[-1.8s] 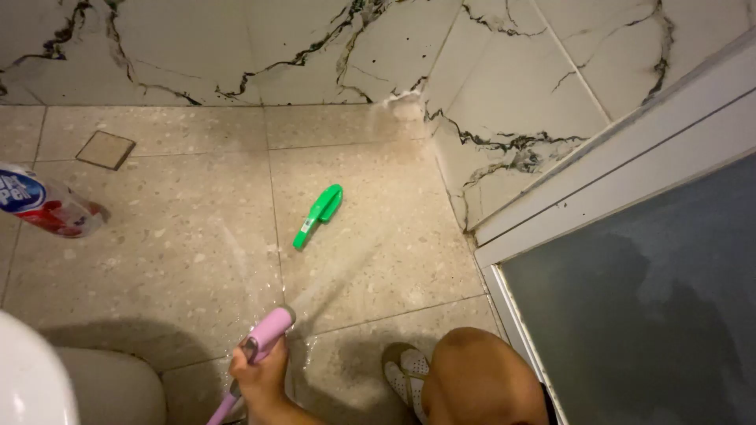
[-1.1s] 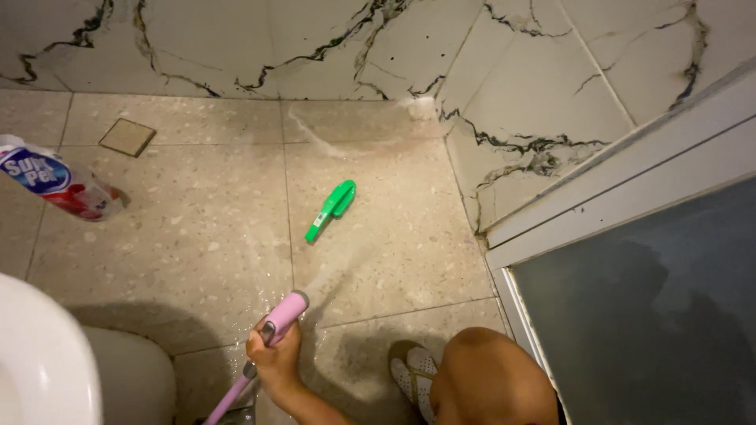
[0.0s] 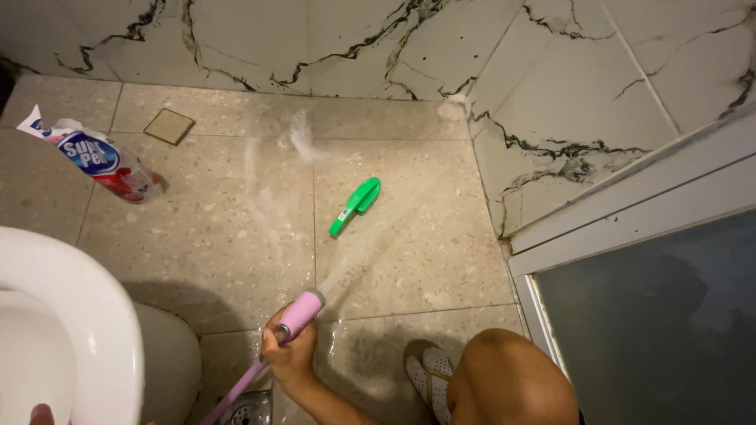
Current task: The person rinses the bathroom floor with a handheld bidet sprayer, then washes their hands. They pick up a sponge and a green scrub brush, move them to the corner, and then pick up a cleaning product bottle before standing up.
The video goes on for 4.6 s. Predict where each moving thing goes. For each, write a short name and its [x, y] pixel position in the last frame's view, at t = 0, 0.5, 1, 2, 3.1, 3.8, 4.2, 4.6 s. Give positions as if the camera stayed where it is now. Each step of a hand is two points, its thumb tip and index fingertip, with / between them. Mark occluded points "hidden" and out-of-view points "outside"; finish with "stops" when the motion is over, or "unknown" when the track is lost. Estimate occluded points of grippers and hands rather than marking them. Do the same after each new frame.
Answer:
pink handheld bidet sprayer: [298, 315] [302, 315] [302, 313] [293, 315] [285, 315] [270, 317] [266, 317] [259, 325]
left hand: [271, 329]/[288, 312] [279, 326]/[291, 314] [280, 327]/[292, 315] [286, 337]/[276, 326] [140, 422]/[45, 408] outside/[37, 412] outside/[47, 411] outside/[50, 414]
right hand: [267, 333]/[276, 330] [270, 332]/[278, 330] [270, 330]/[282, 329] [262, 333]/[274, 329] [257, 342]/[269, 331] [249, 350]/[259, 337] [247, 351]/[257, 341] [240, 361]/[251, 340]

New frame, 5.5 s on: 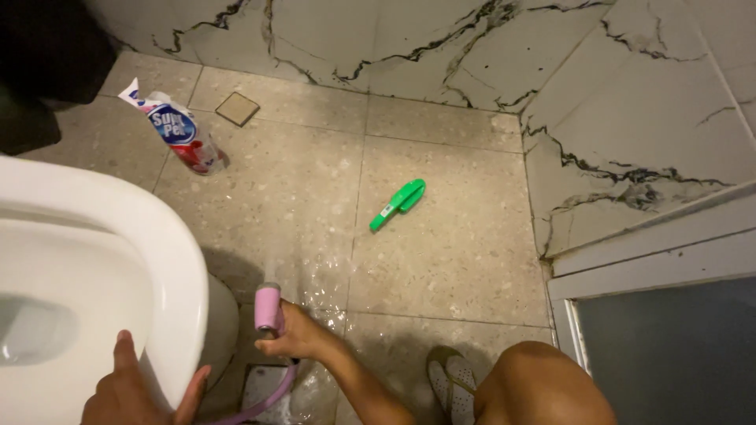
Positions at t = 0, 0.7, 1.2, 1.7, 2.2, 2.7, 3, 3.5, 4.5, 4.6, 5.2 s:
pink handheld bidet sprayer: [268, 309] [248, 309] [255, 306] [266, 292] [277, 286] [304, 271] [307, 268] [295, 279] [302, 274] [300, 278] [311, 280]
left hand: [203, 379]/[117, 339] [209, 361]/[125, 332] [215, 360]/[130, 330] [217, 361]/[131, 331] [215, 360]/[131, 330] [216, 360]/[129, 327] [215, 357]/[127, 321] [216, 355]/[130, 318] [215, 362]/[126, 322] stops
right hand: [258, 346]/[266, 323] [242, 346]/[241, 318] [250, 341]/[244, 314] [259, 321]/[262, 302] [266, 315]/[274, 299] [286, 297]/[297, 285] [285, 293]/[298, 280] [273, 307]/[284, 292] [279, 302]/[290, 292] [275, 306]/[288, 294] [280, 300]/[294, 295]

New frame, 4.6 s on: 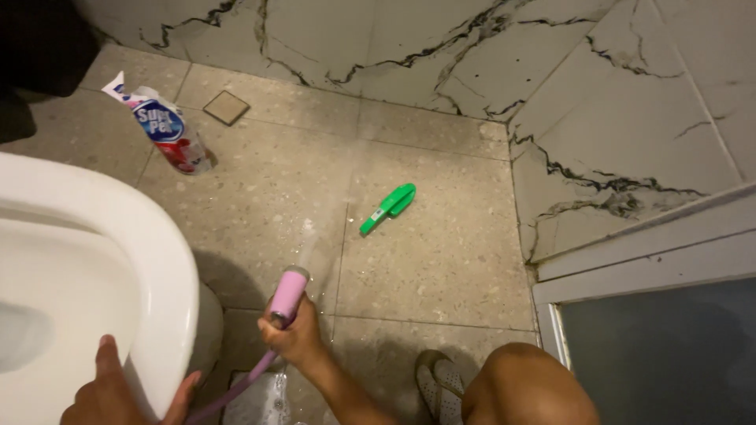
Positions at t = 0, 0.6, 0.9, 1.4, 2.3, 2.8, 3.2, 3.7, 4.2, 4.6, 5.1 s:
pink handheld bidet sprayer: [287, 295] [299, 298] [296, 293] [297, 292] [289, 276] [297, 294] [302, 300] [321, 301] [330, 294] stops
left hand: [190, 386]/[100, 345] [189, 385]/[99, 343] [198, 375]/[105, 333] [196, 379]/[104, 338] [195, 381]/[106, 338] [198, 377]/[107, 336] [193, 381]/[102, 339] [195, 377]/[106, 336] [195, 375]/[107, 335] [199, 372]/[109, 332] [197, 373]/[113, 334]
right hand: [261, 324]/[274, 312] [266, 318]/[280, 313] [266, 315]/[278, 311] [268, 317]/[281, 311] [263, 302]/[278, 293] [266, 317]/[280, 312] [269, 321]/[279, 322] [287, 316]/[297, 314] [296, 305]/[306, 304] stops

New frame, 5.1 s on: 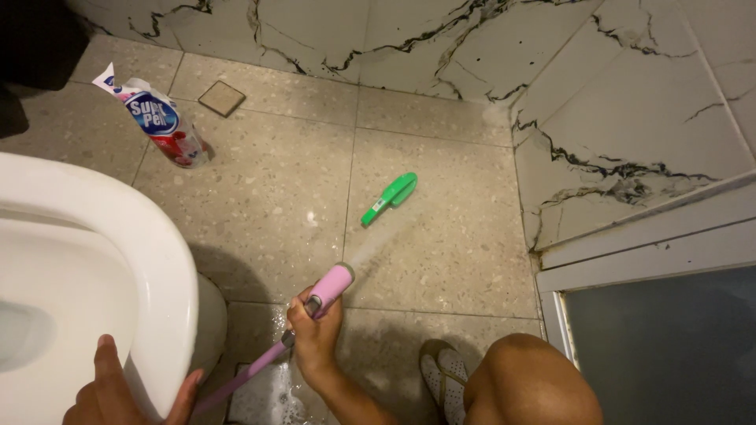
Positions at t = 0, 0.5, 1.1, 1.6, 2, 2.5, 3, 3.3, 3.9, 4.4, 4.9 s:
pink handheld bidet sprayer: [328, 289] [328, 291] [320, 295] [323, 295] [325, 296] [326, 298] [325, 299] [325, 299] [324, 298] [315, 292] [299, 278]
right hand: [295, 302]/[306, 299] [293, 305]/[306, 304] [285, 313]/[299, 314] [287, 310]/[301, 311] [291, 309]/[303, 309] [290, 312]/[304, 312] [289, 312]/[305, 312] [288, 314]/[303, 314] [289, 313]/[304, 312] [281, 312]/[296, 303] [273, 307]/[288, 299]

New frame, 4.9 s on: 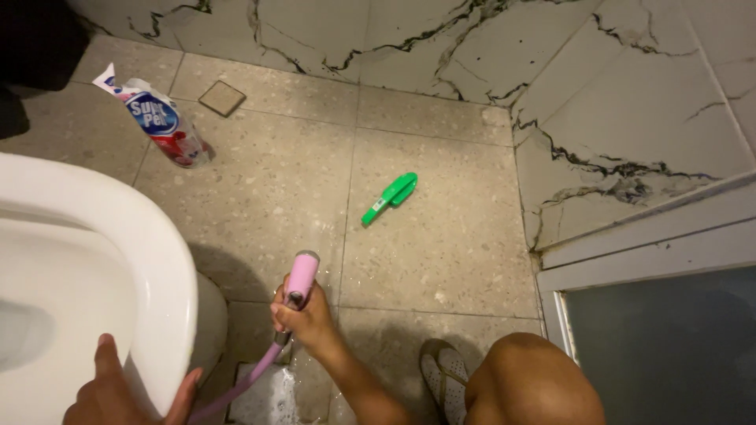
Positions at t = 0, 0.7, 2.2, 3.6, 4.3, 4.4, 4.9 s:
pink handheld bidet sprayer: [301, 277] [317, 257] [312, 249] [313, 241] [313, 242] [313, 241] [305, 241]
left hand: [193, 384]/[98, 344] [308, 266]/[282, 232] [305, 170]/[307, 197] [325, 184]/[321, 210] [325, 189]/[330, 199] [317, 182]/[317, 201] [315, 181]/[316, 202]
right hand: [275, 307]/[290, 299] [301, 266]/[299, 266] [294, 260]/[300, 255] [295, 257]/[297, 258] [297, 257]/[297, 254] [298, 257]/[297, 255] [291, 262]/[290, 260]

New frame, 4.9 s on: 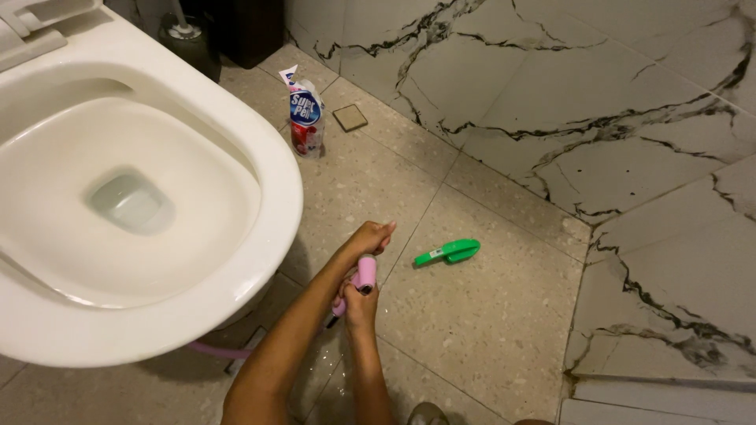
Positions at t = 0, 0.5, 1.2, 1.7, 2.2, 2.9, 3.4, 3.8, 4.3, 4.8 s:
pink handheld bidet sprayer: [366, 273] [366, 275] [367, 274] [369, 274] [384, 271] stops
left hand: [395, 227]/[386, 244] [398, 253]/[382, 244] [390, 261]/[378, 249] [395, 240]/[385, 249] [391, 272]/[372, 274] [384, 278]/[375, 267] [394, 282]/[383, 281] [391, 284]/[383, 280] [389, 281]/[380, 275] [386, 284]/[377, 272]
right hand: [346, 284]/[346, 283] [346, 283]/[346, 285] [347, 283]/[346, 285] [349, 282]/[348, 281] [389, 274]/[377, 268] [410, 263]/[396, 256] [415, 241]/[406, 242] [405, 244]/[405, 236] [402, 241]/[398, 236] [410, 239]/[399, 254]

